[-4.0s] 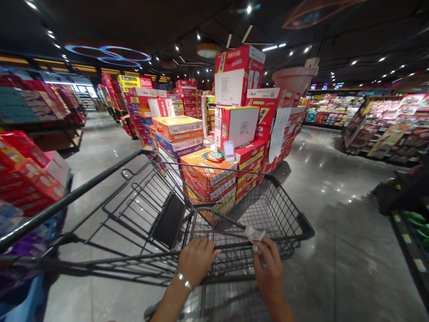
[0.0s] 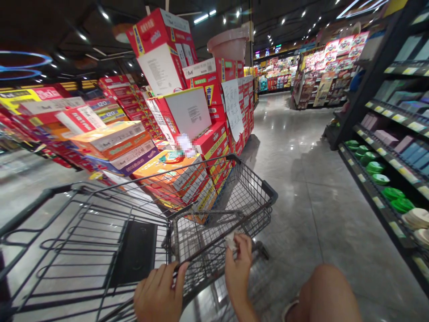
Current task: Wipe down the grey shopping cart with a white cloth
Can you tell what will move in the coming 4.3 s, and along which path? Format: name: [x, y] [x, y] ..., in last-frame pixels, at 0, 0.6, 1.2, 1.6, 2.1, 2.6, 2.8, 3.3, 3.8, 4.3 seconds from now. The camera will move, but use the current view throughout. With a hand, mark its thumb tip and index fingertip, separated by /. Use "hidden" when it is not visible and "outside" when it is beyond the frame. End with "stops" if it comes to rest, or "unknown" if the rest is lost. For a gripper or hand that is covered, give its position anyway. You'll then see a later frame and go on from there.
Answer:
white cloth: [232, 241] [263, 216] [225, 258] [238, 243] [252, 227] [215, 255] [215, 256] [201, 268] [210, 264] [185, 282]
grey shopping cart: [170, 236] [165, 240] [165, 241] [167, 239] [166, 238] [161, 245] [159, 244] [149, 249] [143, 255] [137, 262]
left hand: [184, 264]/[177, 267] [185, 265]/[179, 267] [186, 265]/[179, 267] [186, 265]/[180, 267] [187, 262]/[181, 266] [193, 258]/[188, 264] [182, 270]/[182, 261] [162, 288]/[153, 281] [165, 289]/[157, 280] [163, 291]/[157, 279]
right hand: [232, 248]/[231, 238] [262, 220]/[263, 215] [228, 256]/[226, 258] unknown

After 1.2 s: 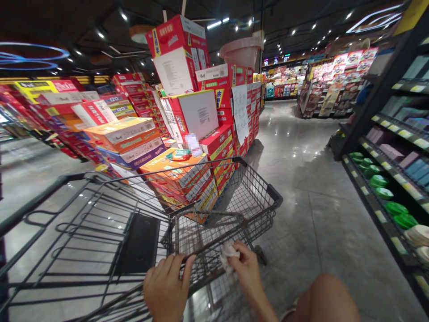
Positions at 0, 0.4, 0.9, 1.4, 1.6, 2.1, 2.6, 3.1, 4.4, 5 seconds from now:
white cloth: [229, 255] [242, 242] [256, 227] [219, 251] [219, 252] [206, 262] [214, 259] [190, 274] [211, 270] [201, 268]
grey shopping cart: [173, 233] [174, 231] [173, 230] [169, 235] [167, 235] [157, 239] [152, 244] [146, 250] [150, 250] [158, 241]
left hand: [191, 257]/[185, 259] [192, 257]/[185, 259] [193, 255]/[186, 258] [199, 251]/[194, 256] [188, 262]/[188, 253] [168, 277]/[160, 270] [171, 278]/[163, 269] [170, 279]/[164, 268] [168, 279]/[164, 272] [166, 279]/[161, 273]

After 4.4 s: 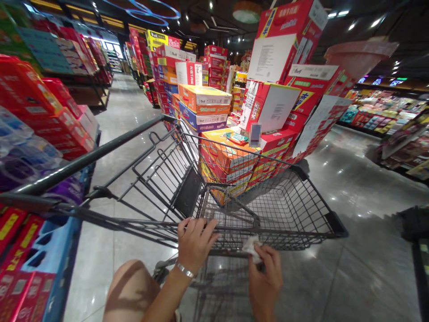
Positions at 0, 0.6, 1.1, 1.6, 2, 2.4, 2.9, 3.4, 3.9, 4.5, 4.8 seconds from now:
white cloth: [252, 247] [241, 238] [244, 240] [256, 236] [251, 235] [275, 243] [261, 236] [267, 241] [258, 237] [265, 237] [262, 240]
grey shopping cart: [211, 199] [217, 196] [217, 197] [217, 196] [221, 195] [224, 197] [224, 197] [225, 197] [225, 197] [228, 198] [233, 199]
left hand: [220, 228]/[215, 222] [217, 227]/[212, 220] [216, 228]/[212, 221] [217, 228]/[211, 220] [219, 227]/[211, 219] [219, 226]/[211, 217] [218, 226]/[210, 217] [217, 226]/[210, 217] [216, 225]/[210, 217] [224, 228]/[217, 217] [246, 230]/[242, 221]
right hand: [254, 252]/[251, 246] [247, 243]/[242, 236] [251, 247]/[247, 239] [261, 247]/[262, 237] [257, 243]/[254, 236] [276, 251]/[278, 245] [265, 243]/[262, 234] [270, 249]/[270, 241] [262, 243]/[258, 235] [267, 242]/[265, 231] [267, 245]/[263, 236]

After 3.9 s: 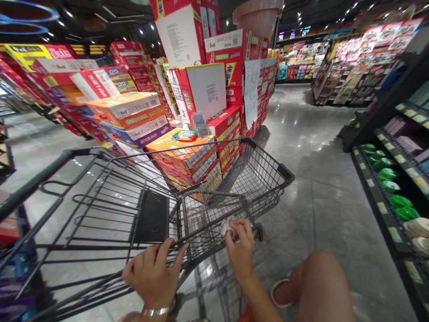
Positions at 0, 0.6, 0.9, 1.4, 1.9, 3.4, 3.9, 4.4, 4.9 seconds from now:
white cloth: [227, 227] [231, 225] [233, 227] [237, 219] [239, 220] [245, 216] [246, 222] [242, 219] [254, 217]
left hand: [182, 242]/[170, 239] [187, 242]/[176, 236] [209, 231]/[203, 224] [209, 225]/[205, 224] [210, 225]/[204, 224] [209, 225]/[204, 225] [209, 226]/[204, 225] [209, 226]/[205, 225] [213, 227]/[210, 221]
right hand: [232, 230]/[226, 225] [235, 227]/[229, 219] [238, 229]/[232, 222] [243, 223]/[238, 213] [245, 225]/[239, 217] [247, 217]/[243, 212] [248, 222]/[245, 217] [248, 223]/[240, 213] [256, 221]/[253, 213]

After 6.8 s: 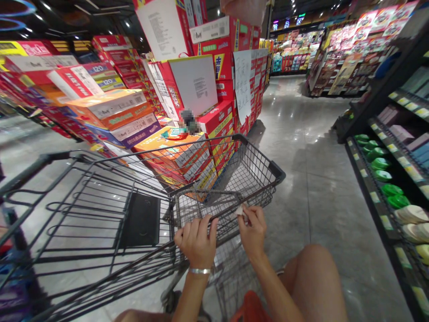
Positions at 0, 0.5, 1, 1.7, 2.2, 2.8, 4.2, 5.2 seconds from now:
white cloth: [241, 211] [252, 207] [248, 206] [256, 210] [248, 206] [257, 211] [262, 204] [265, 205]
left hand: [216, 218]/[211, 217] [216, 218]/[211, 217] [216, 217]/[211, 216] [216, 218]/[211, 217] [215, 218]/[211, 216] [215, 217]/[211, 215] [225, 213]/[223, 207] [243, 200]/[237, 199]
right hand: [243, 213]/[240, 207] [253, 212]/[252, 204] [250, 208]/[247, 204] [258, 213]/[255, 206] [251, 207]/[247, 204] [258, 212]/[256, 207] [263, 208]/[260, 199] [265, 207]/[263, 201]

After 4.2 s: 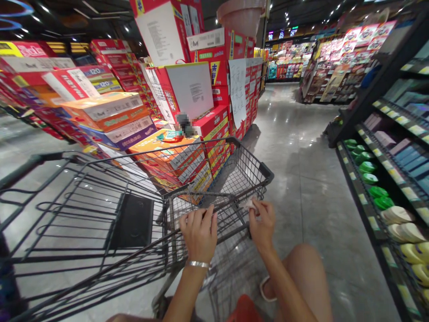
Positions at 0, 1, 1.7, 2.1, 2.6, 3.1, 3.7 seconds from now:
white cloth: [251, 205] [255, 206] [251, 208] [258, 194] [258, 194] [260, 189] [258, 192]
left hand: [215, 214]/[214, 208] [233, 202]/[228, 201] [232, 202]/[227, 201] [232, 202]/[227, 202] [233, 202]/[227, 201] [235, 201]/[231, 198] [236, 199]/[231, 197]
right hand: [253, 209]/[250, 200] [256, 209]/[253, 203] [253, 209]/[250, 204] [260, 196]/[257, 190] [259, 199]/[256, 192] [264, 193]/[261, 186] [260, 197]/[255, 191]

